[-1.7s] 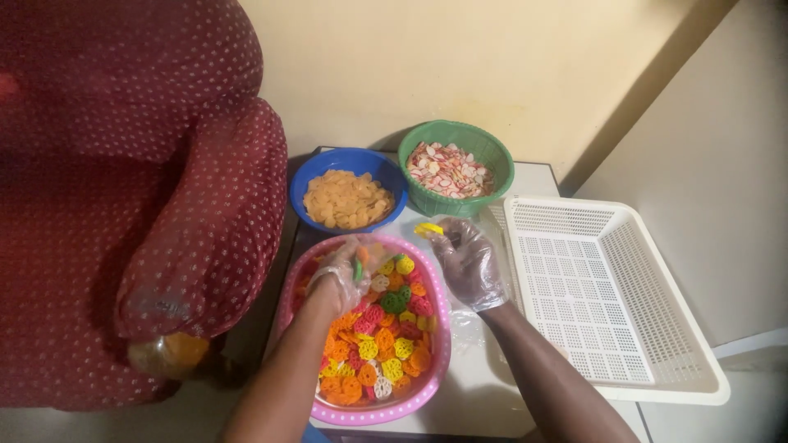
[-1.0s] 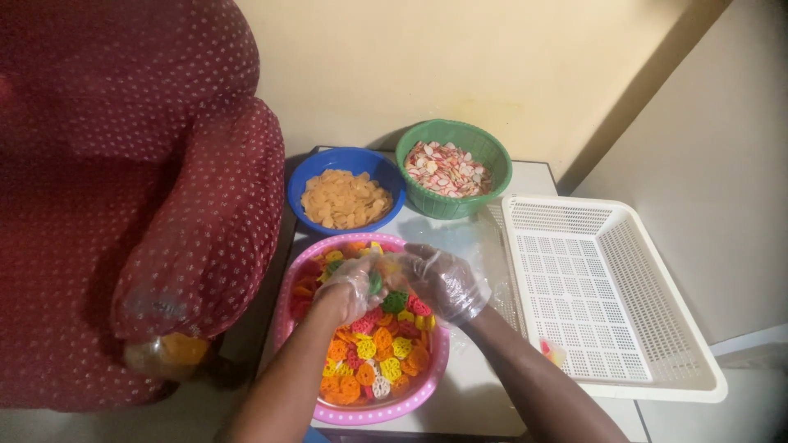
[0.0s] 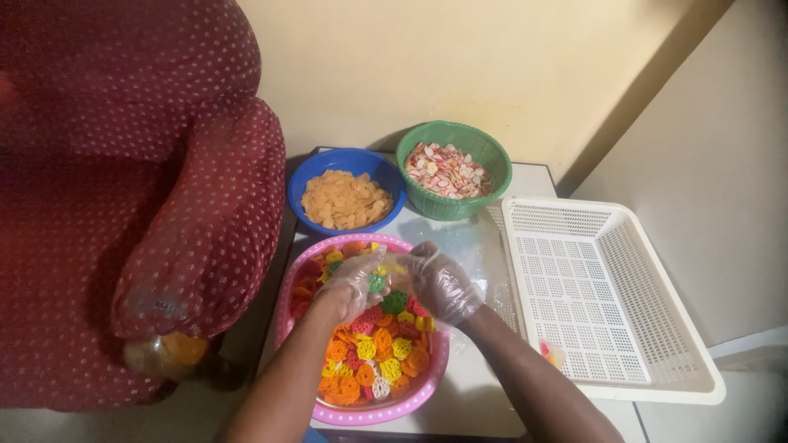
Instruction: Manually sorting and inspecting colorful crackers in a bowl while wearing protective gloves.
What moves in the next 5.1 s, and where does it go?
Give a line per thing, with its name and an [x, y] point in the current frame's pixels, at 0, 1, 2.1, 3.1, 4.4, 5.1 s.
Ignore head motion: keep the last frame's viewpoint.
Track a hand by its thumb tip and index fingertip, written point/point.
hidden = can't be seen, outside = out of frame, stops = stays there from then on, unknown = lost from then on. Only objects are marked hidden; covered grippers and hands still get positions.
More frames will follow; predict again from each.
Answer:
clear plastic bag of crackers: [380, 276] [366, 263] [366, 264] [380, 275] [383, 273] [360, 255]
yellow lattice cracker: [382, 269] [361, 256] [362, 257] [377, 270] hidden hidden
green lattice cracker: hidden hidden [404, 258] [390, 266] [374, 271] [355, 247]
left hand: [389, 246]/[383, 258] [354, 225]/[358, 246] [354, 229]/[356, 244] [378, 241]/[377, 258] [384, 244]/[378, 255] [345, 223]/[362, 245]
right hand: [404, 260]/[404, 262] [380, 305]/[377, 289] [398, 265]/[403, 262] [396, 259]/[398, 260] [420, 258]/[412, 249] [416, 278]/[410, 276]

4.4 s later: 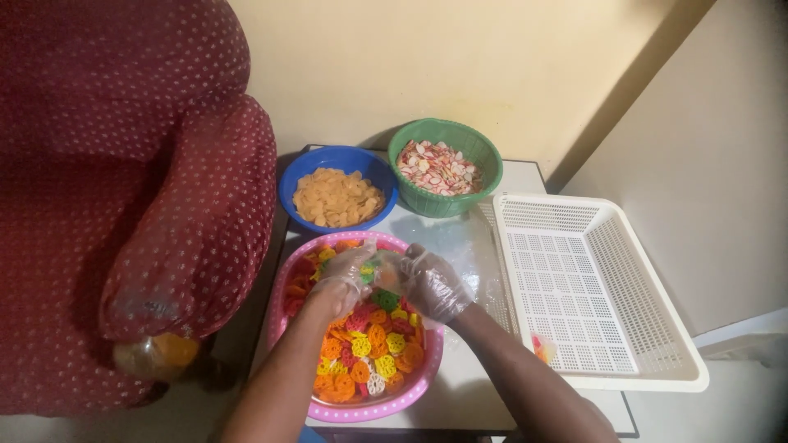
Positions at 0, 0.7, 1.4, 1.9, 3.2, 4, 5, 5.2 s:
clear plastic bag of crackers: [376, 271] [353, 253] [326, 247] [332, 252] [345, 254] [380, 271] [384, 272] [384, 266]
green lattice cracker: [367, 269] [348, 245] [323, 239] [330, 244] [341, 246] hidden hidden hidden
green lattice cracker: hidden hidden hidden hidden [396, 234] [389, 260] stops
left hand: [377, 242]/[371, 253] [337, 222]/[355, 243] [310, 214]/[323, 239] [318, 215]/[333, 238] [323, 227]/[335, 246] [372, 242]/[377, 261] [390, 234]/[394, 256] [388, 238]/[382, 251]
right hand: [412, 256]/[405, 246] [409, 275]/[403, 273] [410, 294]/[416, 280] [429, 294]/[425, 278] [394, 238]/[396, 237] [398, 259]/[400, 253] [415, 255]/[402, 252] [415, 254]/[403, 251]

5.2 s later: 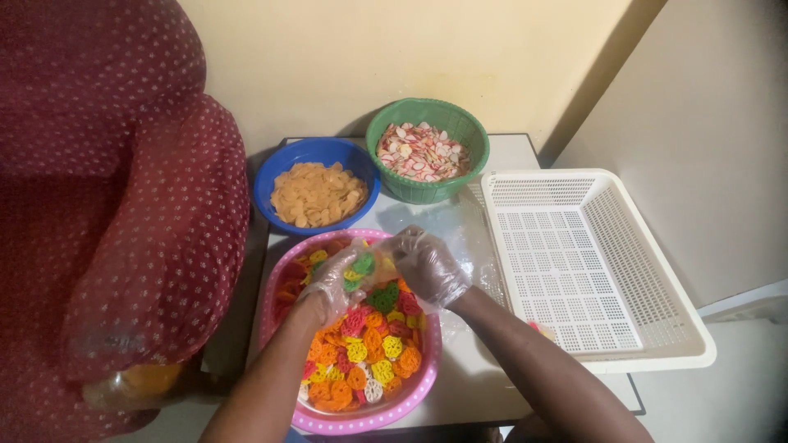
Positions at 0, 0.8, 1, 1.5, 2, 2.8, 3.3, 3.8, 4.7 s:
clear plastic bag of crackers: [364, 268] [367, 266] [364, 263] [359, 263] [358, 261] [334, 254] [334, 255] [344, 256] [358, 271]
green lattice cracker: [364, 262] [370, 262] [367, 258] [360, 258] [356, 256] [334, 247] [334, 249] [344, 250] hidden
left hand: [364, 240]/[361, 252] [363, 243]/[370, 263] [352, 232]/[358, 258] [352, 227]/[357, 251] [347, 233]/[352, 252] [316, 226]/[327, 248] [317, 227]/[326, 249] [322, 229]/[333, 250] [352, 237]/[358, 258]
right hand: [397, 252]/[384, 249] [384, 248]/[381, 250] [388, 248]/[378, 220] [391, 244]/[390, 215] [382, 248]/[380, 250] [405, 316]/[407, 302] [410, 315]/[415, 308] [389, 253]/[397, 253] [375, 273]/[377, 253]

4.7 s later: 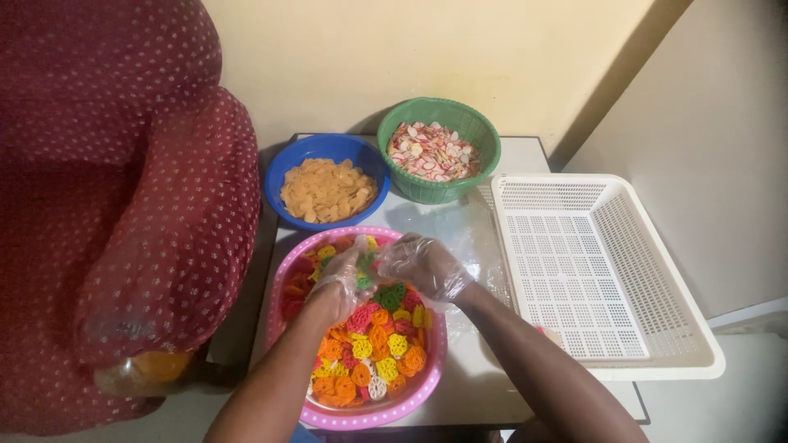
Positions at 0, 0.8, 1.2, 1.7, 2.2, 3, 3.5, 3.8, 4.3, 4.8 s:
red lattice cracker: [383, 262] [373, 266] [371, 266] [375, 276] [372, 279] [357, 264] [357, 264] [355, 264] [361, 266] [373, 275]
green lattice cracker: hidden hidden hidden hidden hidden hidden hidden [387, 282] [388, 244] [378, 256]
left hand: [363, 233]/[368, 255] [359, 227]/[368, 249] [357, 228]/[363, 252] [370, 237]/[369, 259] [368, 241]/[370, 257] [350, 229]/[351, 247] [348, 229]/[349, 246] [346, 227]/[348, 244] [350, 226]/[351, 246] [360, 236]/[361, 257]
right hand: [386, 270]/[388, 251] [381, 265]/[376, 255] [397, 240]/[399, 212] [397, 243]/[392, 227] [403, 226]/[395, 221] [388, 308]/[390, 294] [379, 316]/[385, 306] [380, 298]/[389, 291] [411, 240]/[413, 249] [389, 262]/[387, 260]

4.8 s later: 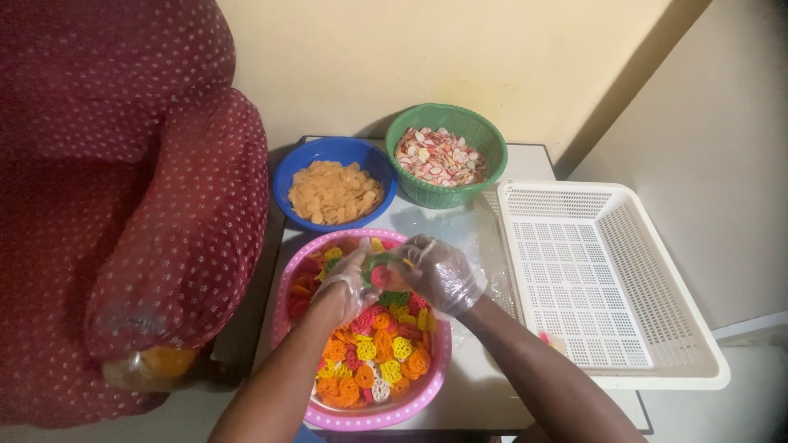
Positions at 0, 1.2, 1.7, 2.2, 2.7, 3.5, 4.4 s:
clear plastic bag of crackers: [380, 271] [386, 273] [378, 272] [362, 263] [362, 261] [362, 260] [372, 271]
red lattice cracker: [380, 276] [386, 281] [376, 279] [360, 268] [361, 266] [361, 267] [370, 278]
green lattice cracker: [385, 257] [385, 265] [376, 261] [358, 252] [358, 251] [358, 251] hidden
left hand: [368, 237]/[368, 258] [380, 249]/[387, 259] [368, 240]/[374, 260] [351, 233]/[353, 249] [343, 230]/[348, 243] [351, 226]/[361, 243] [365, 237]/[357, 260]
right hand: [396, 263]/[394, 261] [402, 256]/[396, 261] [400, 241]/[401, 239] [397, 278]/[396, 276] [398, 296]/[403, 292] [403, 294]/[409, 292] [388, 264]/[384, 256]

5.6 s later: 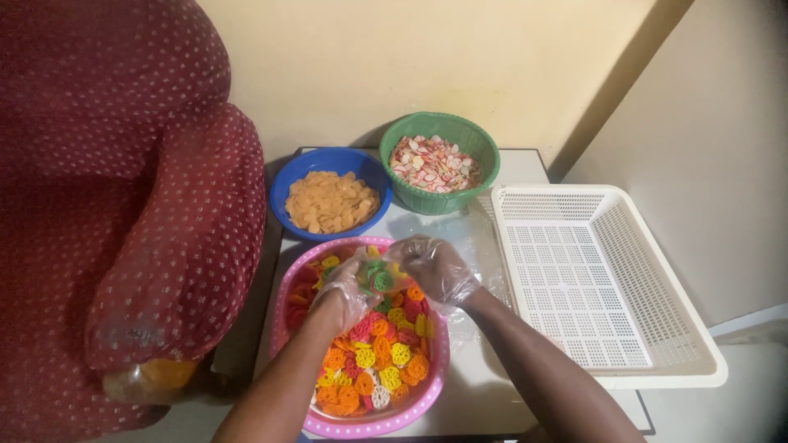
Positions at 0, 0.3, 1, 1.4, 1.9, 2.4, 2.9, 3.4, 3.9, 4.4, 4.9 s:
clear plastic bag of crackers: [380, 274] [375, 272] [363, 266] [347, 256] [352, 257] [348, 258] [353, 260] [369, 272] [366, 271] [368, 262] [388, 285]
green lattice cracker: [382, 279] [374, 276] [360, 271] [350, 257] [354, 260] [347, 262] [351, 264] [370, 276] [366, 277] [368, 263] [392, 288]
white lattice cracker: hidden hidden hidden hidden hidden [375, 267] [394, 233] [385, 255] [370, 261] hidden hidden
left hand: [365, 248]/[366, 259] [362, 246]/[367, 261] [350, 238]/[364, 253] [322, 233]/[338, 248] [331, 229]/[341, 241] [333, 236]/[339, 250] [336, 237]/[343, 252] [355, 239]/[356, 252] [353, 240]/[356, 256] [357, 241]/[358, 258] [379, 254]/[390, 250]
right hand: [400, 263]/[385, 260] [402, 257]/[387, 252] [418, 219]/[412, 212] [374, 293]/[368, 279] [375, 298]/[376, 292] [382, 276]/[388, 274] [389, 229]/[397, 235] [379, 267]/[380, 247] [383, 254]/[377, 250] [397, 259]/[386, 242] [401, 257]/[392, 247]

